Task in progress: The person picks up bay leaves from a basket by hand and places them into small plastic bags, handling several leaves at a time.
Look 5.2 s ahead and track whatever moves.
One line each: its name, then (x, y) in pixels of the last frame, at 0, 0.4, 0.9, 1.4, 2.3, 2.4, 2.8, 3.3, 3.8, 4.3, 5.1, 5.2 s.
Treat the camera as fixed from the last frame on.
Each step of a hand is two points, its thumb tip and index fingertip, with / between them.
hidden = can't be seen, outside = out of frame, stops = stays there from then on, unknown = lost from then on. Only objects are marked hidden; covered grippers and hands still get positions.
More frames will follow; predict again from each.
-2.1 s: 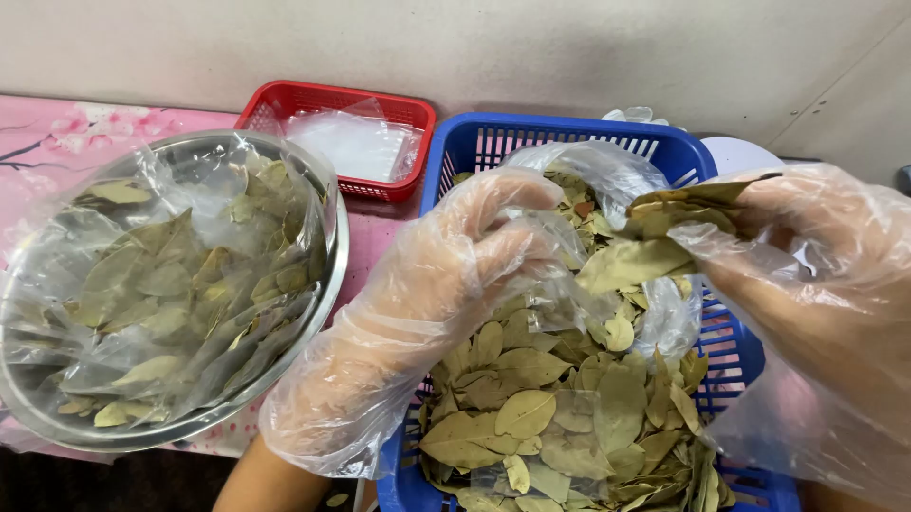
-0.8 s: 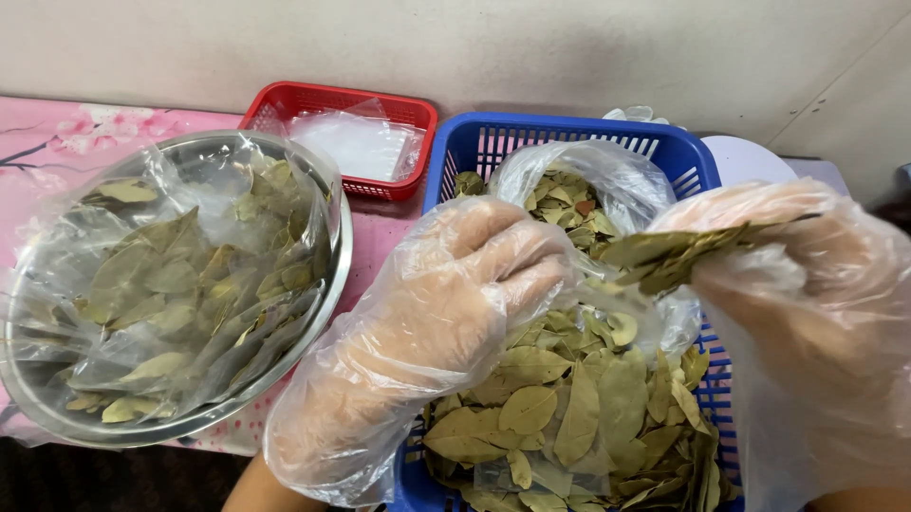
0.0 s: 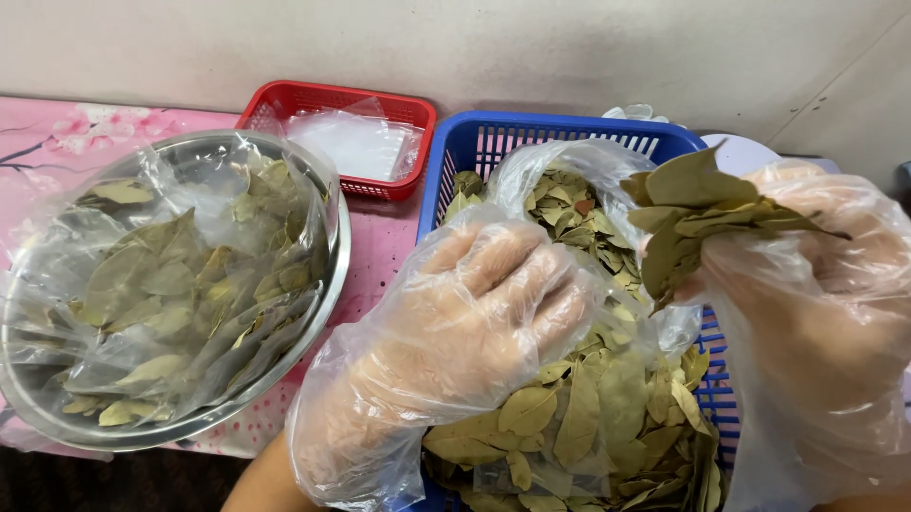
small clear plastic bag: (612, 341) (616, 335) (616, 328) (606, 349) (608, 330) (607, 330) (605, 326) (595, 325) (536, 251) (561, 290) (591, 312) (586, 314)
large bunch of bay leaves: (700, 213) (638, 242) (681, 246) (613, 276) (612, 274) (604, 277) (600, 295) (602, 325) (540, 245) hidden hidden hidden
small bunch of bay leaves: hidden hidden hidden hidden hidden hidden hidden hidden hidden (610, 374) (636, 266) (627, 281)
left hand: (575, 286)/(579, 285) (573, 286)/(580, 274) (575, 273)/(574, 262) (555, 280)/(569, 265) (567, 296)/(564, 296) (570, 296)/(563, 294) (574, 293)/(572, 280) (575, 288)/(569, 257) (487, 227)/(483, 172) (544, 264)/(535, 256) (568, 282)/(571, 231) (562, 285)/(565, 237)
right hand: (674, 209)/(655, 191) (648, 263)/(666, 226) (688, 277)/(700, 219) (632, 307)/(621, 261) (652, 270)/(624, 236) (633, 276)/(619, 242) (623, 302)/(610, 262) (603, 318)/(610, 281) (613, 325)/(625, 304) (615, 400)/(602, 364) (649, 272)/(654, 237) (647, 293)/(661, 248)

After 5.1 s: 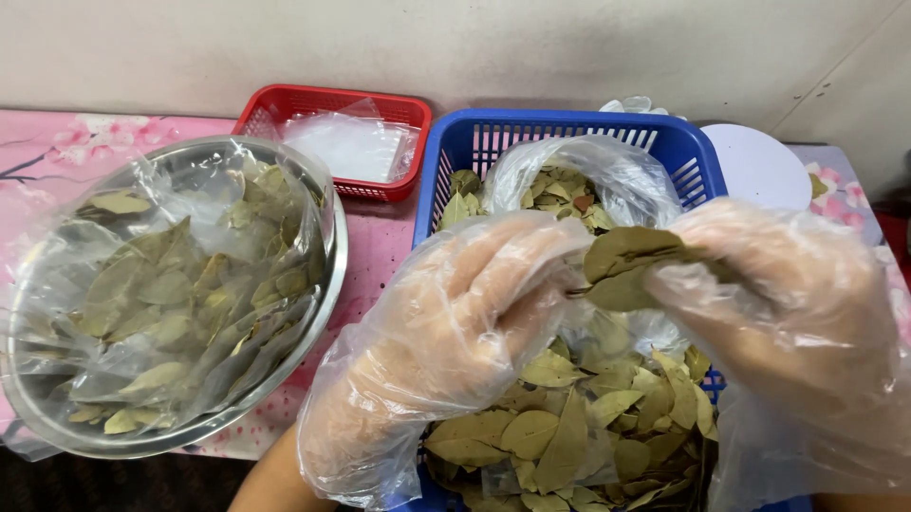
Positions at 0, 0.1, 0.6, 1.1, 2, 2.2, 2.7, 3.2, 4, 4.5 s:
small clear plastic bag: (592, 316) (587, 318) (586, 323) (605, 339) (570, 319) (563, 308) (563, 310) (571, 318) (575, 329) (498, 254)
small bunch of bay leaves: (638, 266) (630, 281) (604, 314) (627, 304) (625, 337) (657, 290) (608, 303) (604, 315) (586, 302) (500, 240)
left hand: (568, 286)/(569, 234) (562, 288)/(563, 241) (557, 301)/(566, 261) (594, 321)/(611, 281) (560, 293)/(560, 278) (531, 290)/(558, 250) (543, 288)/(558, 253) (562, 301)/(568, 264) (555, 307)/(568, 269) (423, 226)/(415, 206)
right hand: (650, 273)/(655, 237) (650, 293)/(663, 247) (634, 331)/(632, 297) (601, 318)/(594, 288) (590, 327)/(593, 282) (656, 245)/(663, 215) (658, 309)/(655, 268) (655, 322)/(646, 274) (607, 353)/(607, 330) (574, 361)/(575, 331)

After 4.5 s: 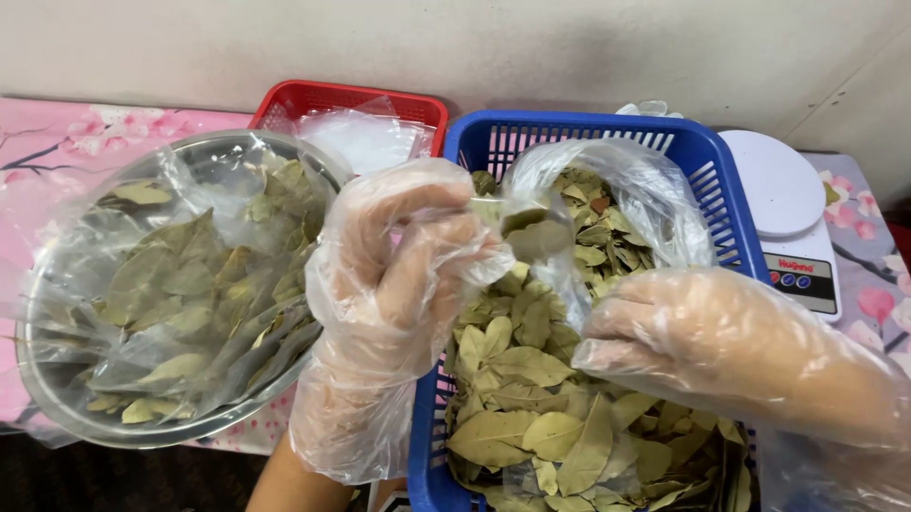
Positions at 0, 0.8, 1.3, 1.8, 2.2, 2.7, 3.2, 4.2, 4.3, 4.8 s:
small clear plastic bag: (532, 249) (531, 282) (561, 288) (588, 313) (565, 310) (530, 293) (529, 295) (540, 297) (539, 299) (547, 302)
few bay leaves: hidden (584, 284) (581, 278) (596, 306) hidden hidden hidden hidden hidden hidden
long bay leaves: hidden hidden hidden hidden hidden (573, 292) (629, 280) (569, 273) (560, 277) hidden
left hand: (458, 220)/(452, 199) (489, 240)/(503, 213) (540, 280)/(540, 246) (560, 307)/(566, 260) (526, 271)/(533, 243) (505, 259)/(503, 230) (512, 266)/(512, 233) (523, 265)/(530, 243) (517, 256)/(526, 238) (521, 262)/(535, 247)
right hand: (593, 360)/(593, 330) (598, 302)/(593, 296) (640, 288)/(621, 253) (611, 321)/(589, 276) (619, 318)/(578, 278) (555, 382)/(568, 353) (700, 276)/(688, 267) (576, 287)/(586, 278) (571, 288)/(578, 269) (590, 323)/(567, 302)

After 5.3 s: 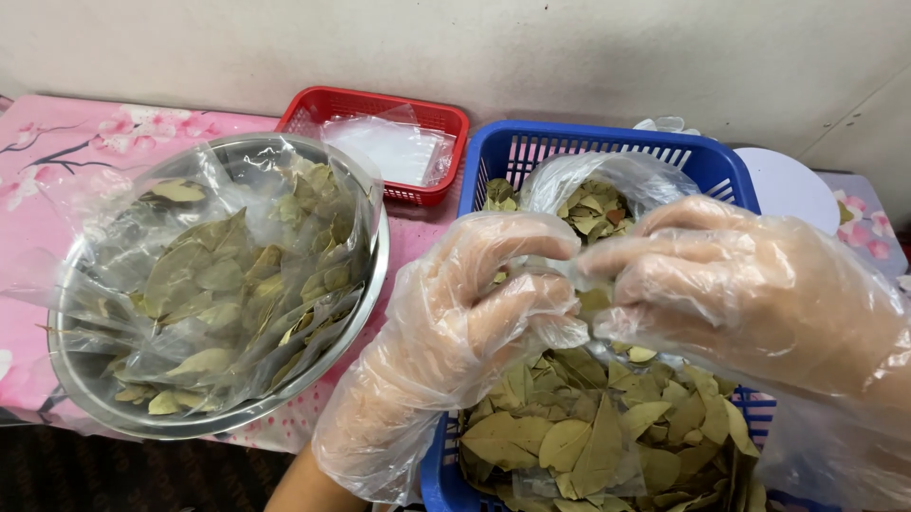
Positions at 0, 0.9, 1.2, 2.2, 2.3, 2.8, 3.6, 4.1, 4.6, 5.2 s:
small clear plastic bag: (584, 306) (643, 430) (590, 429) (582, 421) (600, 384) (582, 424) (580, 333) (299, 271) (268, 295) (230, 259)
left hand: (573, 289)/(568, 278) (614, 415)/(599, 375) (605, 365)/(590, 361) (600, 336)/(588, 325) (607, 338)/(583, 322) (599, 326)/(578, 318) (571, 326)/(559, 317) (289, 322)/(242, 339) (221, 359)/(233, 369) (158, 253)/(131, 292)
right hand: (622, 306)/(634, 297) (707, 384)/(729, 400) (660, 422)/(608, 375) (633, 391)/(582, 367) (635, 364)/(615, 341) (650, 380)/(605, 394) (643, 327)/(610, 292) (634, 319)/(605, 274) (630, 314)/(602, 279) (630, 316)/(602, 288)

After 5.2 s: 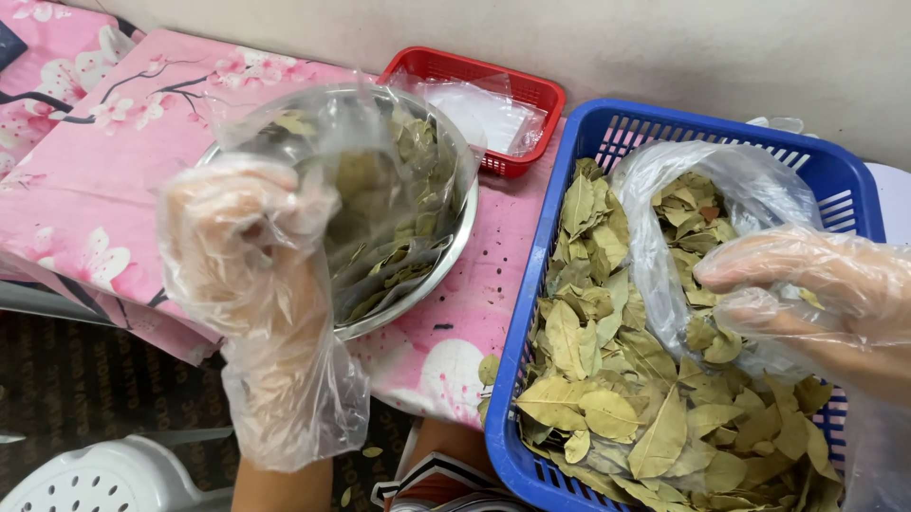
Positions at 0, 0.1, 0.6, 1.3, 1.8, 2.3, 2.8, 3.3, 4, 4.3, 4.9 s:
small clear plastic bag: (363, 188) (377, 221) (389, 239) (403, 226) stops
small clear plastic bag: (641, 444) (641, 444) (641, 444) (641, 444) (638, 407) (709, 343) (701, 324) (698, 332) (664, 383) (685, 417) (683, 301)
left hand: (302, 172)/(279, 202) (319, 205)/(305, 227) (358, 280)/(355, 282) (406, 315)/(291, 231) (643, 364)/(632, 333) (689, 341)/(674, 308) (676, 328)/(672, 311) (706, 299)/(705, 274) (711, 360)/(707, 334) (686, 371)/(696, 361) (673, 291)/(675, 283)
right hand: (734, 313)/(706, 280) (735, 311)/(706, 281) (722, 316)/(697, 289) (690, 408)/(714, 379) (694, 403)/(671, 362) (755, 306)/(751, 303) (732, 338)/(746, 312) (708, 395)/(812, 327) (727, 354)/(718, 337) (770, 423)/(759, 418) (717, 346)/(741, 290)

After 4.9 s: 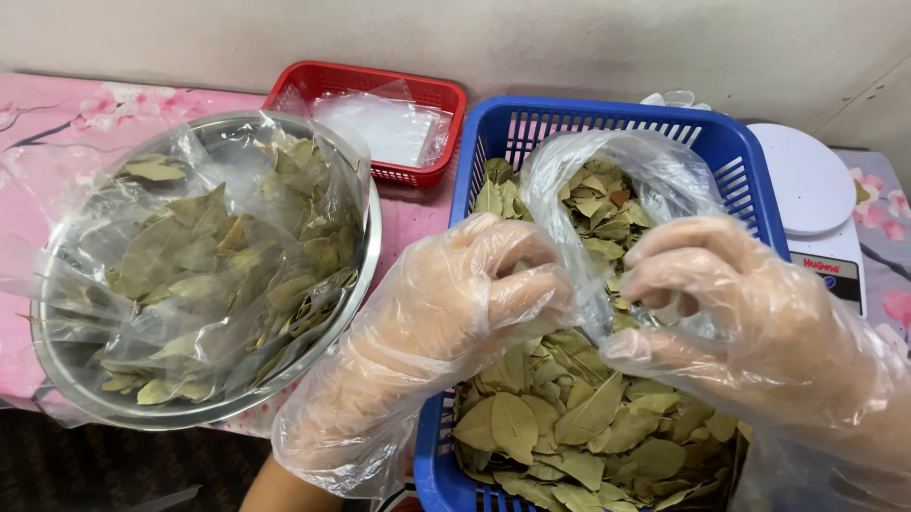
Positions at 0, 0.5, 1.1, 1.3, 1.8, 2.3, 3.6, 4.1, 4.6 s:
small bunch of bay leaves: hidden hidden (614, 410) (640, 375) (642, 258) (625, 290) (601, 274) (593, 286) (589, 301)
left hand: (565, 300)/(563, 293) (558, 299)/(558, 300) (549, 296)/(565, 286) (549, 290)/(562, 288) (556, 305)/(570, 292) (564, 307)/(566, 290) (547, 296)/(565, 284) (553, 313)/(562, 287) (550, 298)/(555, 278)
right hand: (621, 346)/(633, 286) (618, 451)/(568, 348) (641, 415)/(620, 394) (659, 393)/(637, 355) (656, 282)/(652, 228) (635, 316)/(615, 264) (622, 283)/(622, 243) (599, 306)/(605, 257) (611, 290)/(602, 270)

